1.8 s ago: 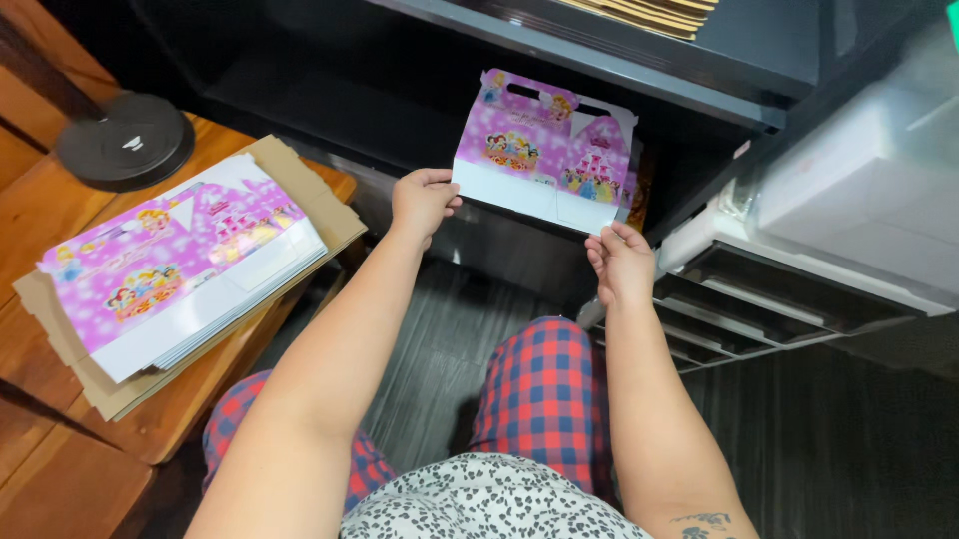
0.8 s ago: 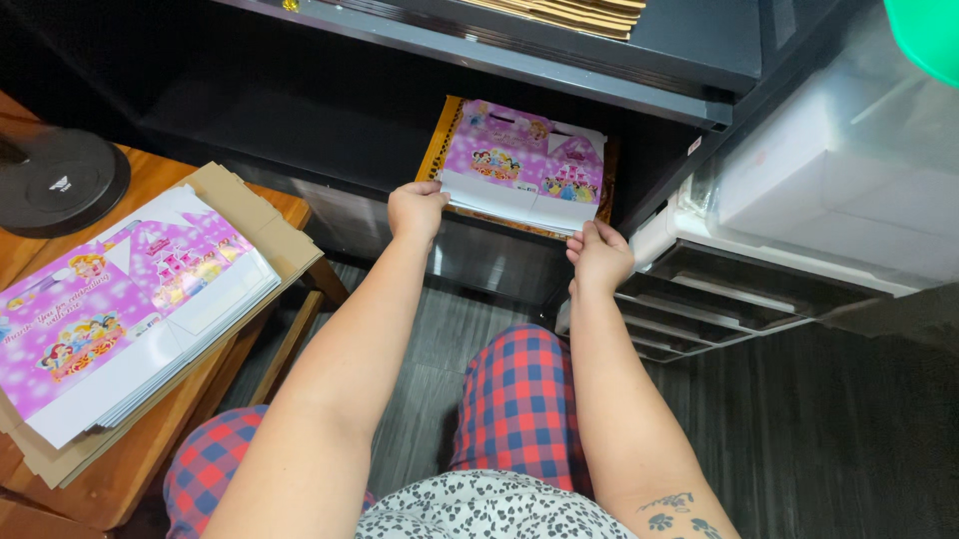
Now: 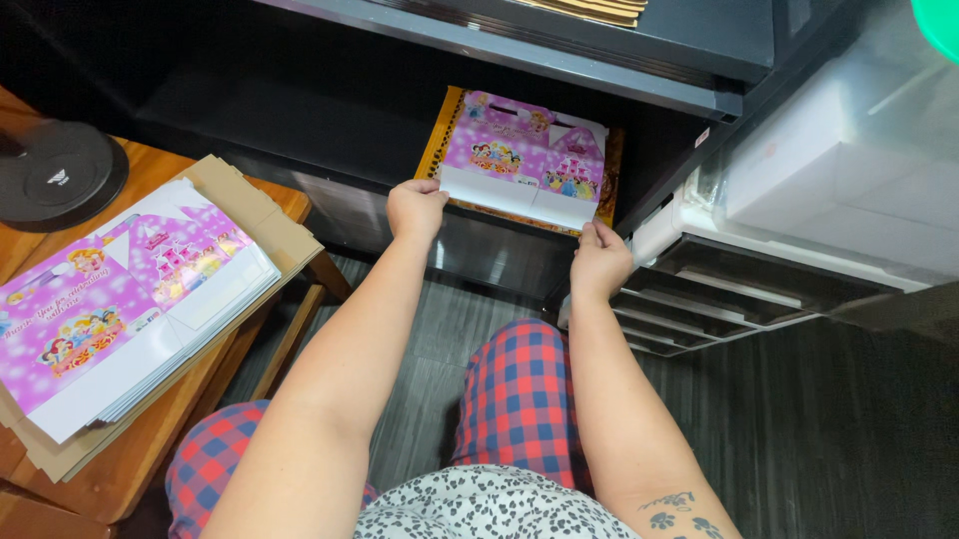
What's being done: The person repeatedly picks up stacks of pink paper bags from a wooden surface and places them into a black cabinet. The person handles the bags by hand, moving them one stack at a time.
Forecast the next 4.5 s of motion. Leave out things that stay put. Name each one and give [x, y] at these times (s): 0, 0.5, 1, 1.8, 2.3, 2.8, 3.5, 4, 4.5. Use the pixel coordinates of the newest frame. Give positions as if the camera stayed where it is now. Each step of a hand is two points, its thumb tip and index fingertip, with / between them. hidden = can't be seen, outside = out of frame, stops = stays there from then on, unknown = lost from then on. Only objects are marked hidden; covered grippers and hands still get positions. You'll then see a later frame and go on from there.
pink princess paper bag: [129, 301] [129, 301] [129, 301] [121, 297] [129, 293] [125, 292] [127, 290] [119, 286] [111, 280]
left hand: [446, 196]/[436, 186] [429, 201]/[420, 193] [155, 297]/[153, 283] outside [6, 430]/outside [10, 431]/[2, 424] [16, 424]/[3, 415] [4, 428]/outside [2, 423]/outside
right hand: [589, 227]/[594, 221] [577, 223]/[580, 215] [422, 226]/[419, 215] [204, 310]/[196, 282] [199, 315]/[206, 284] [196, 316]/[203, 285] [197, 320]/[206, 287] [196, 302]/[206, 277] [200, 290]/[212, 278]

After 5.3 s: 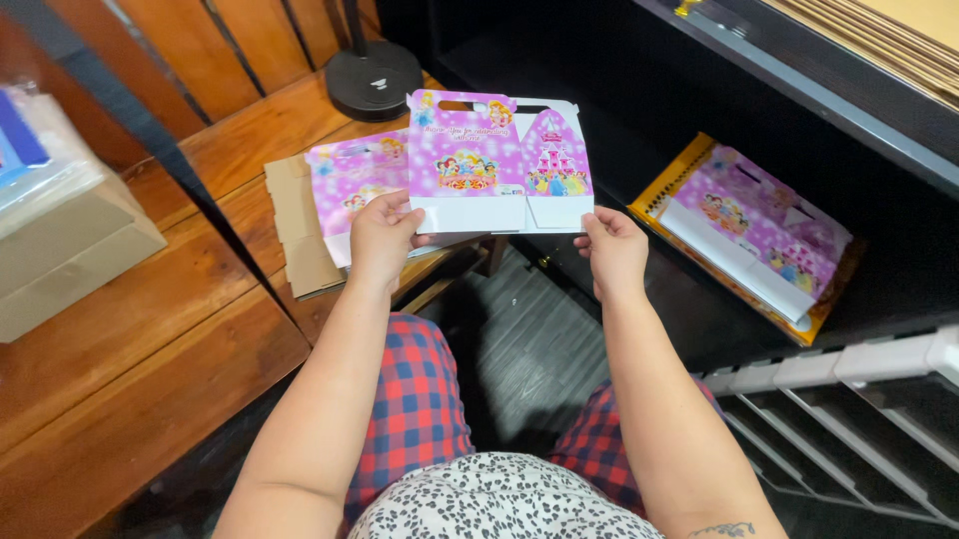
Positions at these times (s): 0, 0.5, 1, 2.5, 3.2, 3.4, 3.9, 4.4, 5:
pink princess paper bag: [499, 165] [624, 178] [742, 206] [761, 221] [747, 218] stops
pink princess paper bag: [363, 183] [363, 183] [363, 183] [363, 183] [363, 183] [363, 183] [363, 183] [396, 180] [403, 182]
left hand: [419, 210]/[408, 194] [549, 190]/[539, 178] [662, 208]/[655, 191] [685, 215]/[677, 204] [650, 197]/[644, 193] [605, 195]/[603, 187] [339, 200]/[335, 192] [326, 228]/[306, 222] [334, 234]/[325, 229]
right hand: [586, 215]/[586, 210] [701, 254]/[701, 248] [798, 300]/[802, 296] [811, 307]/[818, 305] [810, 291]/[816, 285] [752, 265]/[756, 258] [567, 215]/[569, 206] [457, 213]/[470, 191] [455, 217]/[469, 196]

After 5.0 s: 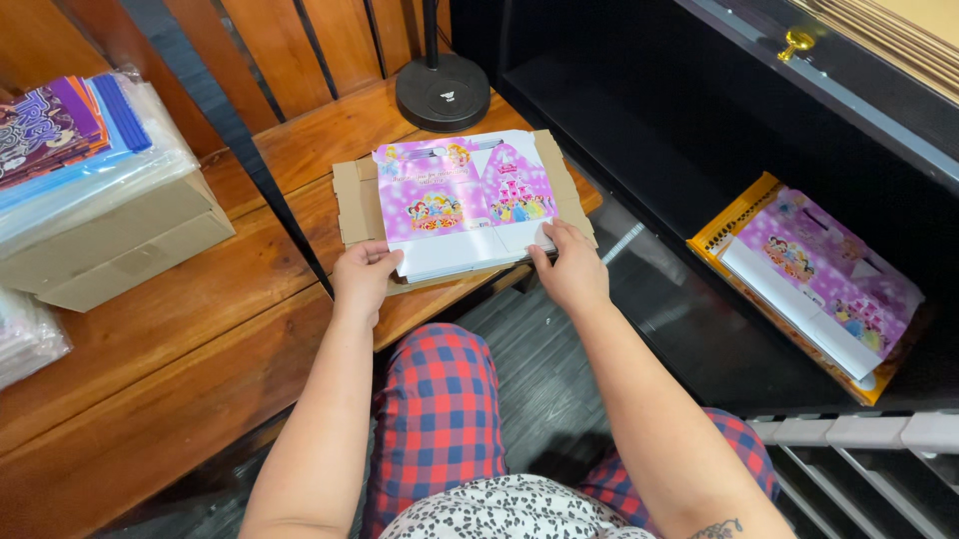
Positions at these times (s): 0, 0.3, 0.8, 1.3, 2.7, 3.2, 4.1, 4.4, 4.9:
pink princess paper bag: [466, 202] [470, 203] [471, 203] [468, 203] [456, 191] [505, 189] [749, 231] [824, 255] [858, 270]
left hand: [405, 254]/[396, 247] [403, 252]/[393, 250] [403, 252]/[392, 250] [401, 253]/[390, 251] [378, 244]/[370, 241] [427, 232]/[418, 230] [656, 227]/[646, 223] [730, 247]/[720, 230] [756, 254]/[750, 239]
right hand: [531, 250]/[545, 230] [534, 250]/[548, 231] [534, 248]/[548, 231] [533, 248]/[548, 231] [555, 237]/[562, 228] [603, 241]/[603, 230] [812, 333]/[814, 328] [869, 362]/[873, 357] [894, 373]/[897, 369]

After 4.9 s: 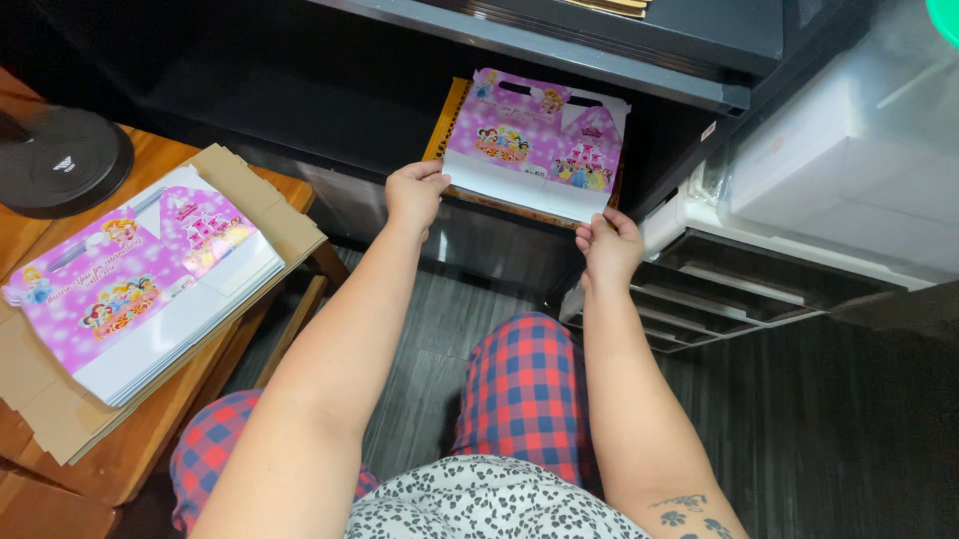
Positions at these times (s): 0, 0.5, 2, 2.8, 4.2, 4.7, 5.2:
pink princess paper bag: [535, 145] [527, 151] [518, 156] stops
pink princess paper bag: [145, 281] [145, 281] [145, 281] [184, 253] [170, 256] [160, 267] [162, 266]
left hand: [451, 175]/[443, 163] [447, 177]/[440, 167] [123, 266]/[113, 254] [60, 367]/[42, 357] [58, 370]/[50, 370] [33, 386]/[28, 385] [50, 387]/[41, 383]
right hand: [600, 216]/[603, 210] [593, 208]/[597, 202] [416, 230]/[416, 221] [222, 266]/[239, 227] [202, 281]/[212, 240] [210, 283]/[213, 246] [212, 284]/[216, 250]

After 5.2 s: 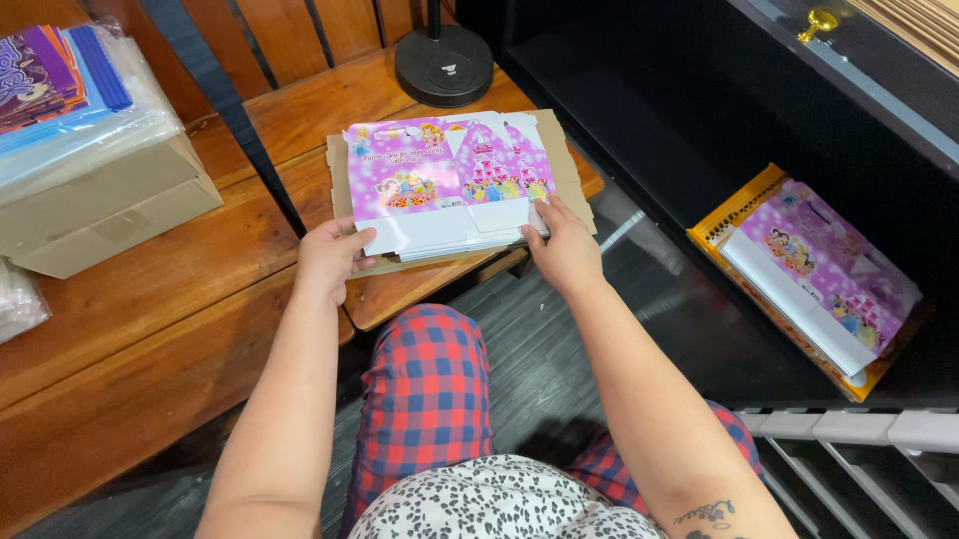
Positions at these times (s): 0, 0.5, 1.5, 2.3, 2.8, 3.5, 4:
pink princess paper bag: [447, 183] [447, 184] [444, 182] [479, 175] [621, 188] [817, 250] [872, 260]
left hand: [373, 231]/[364, 223] [373, 231]/[365, 223] [369, 231]/[360, 215] [403, 223]/[394, 203] [526, 213]/[518, 195] [701, 245]/[702, 216] [749, 241]/[744, 222]
right hand: [525, 229]/[537, 204] [525, 228]/[537, 204] [523, 231]/[536, 205] [575, 228]/[572, 223] [689, 267]/[694, 256] [846, 350]/[857, 345] [892, 362]/[903, 359]

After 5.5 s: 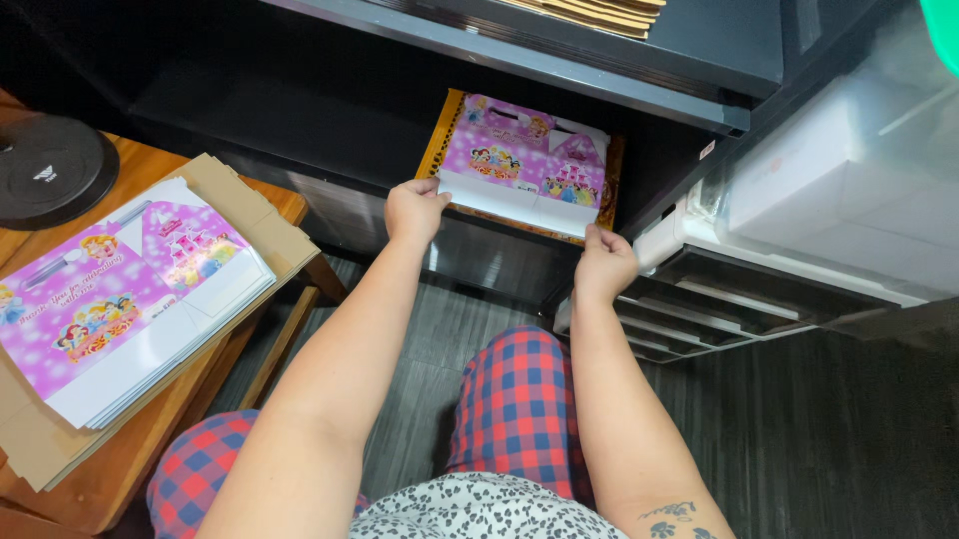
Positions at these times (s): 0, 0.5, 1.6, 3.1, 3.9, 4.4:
pink princess paper bag: [521, 165] [524, 164] [503, 178] stops
pink princess paper bag: [127, 298] [127, 298] [127, 298] [153, 283] stops
left hand: [449, 196]/[436, 183] [450, 199]/[438, 186] [3, 384]/outside [34, 409]/[13, 397] [50, 401]/[29, 390] [51, 401]/[30, 391]
right hand: [589, 227]/[592, 229] [590, 230]/[592, 231] [370, 219]/[369, 213] [199, 301]/[221, 259] stops

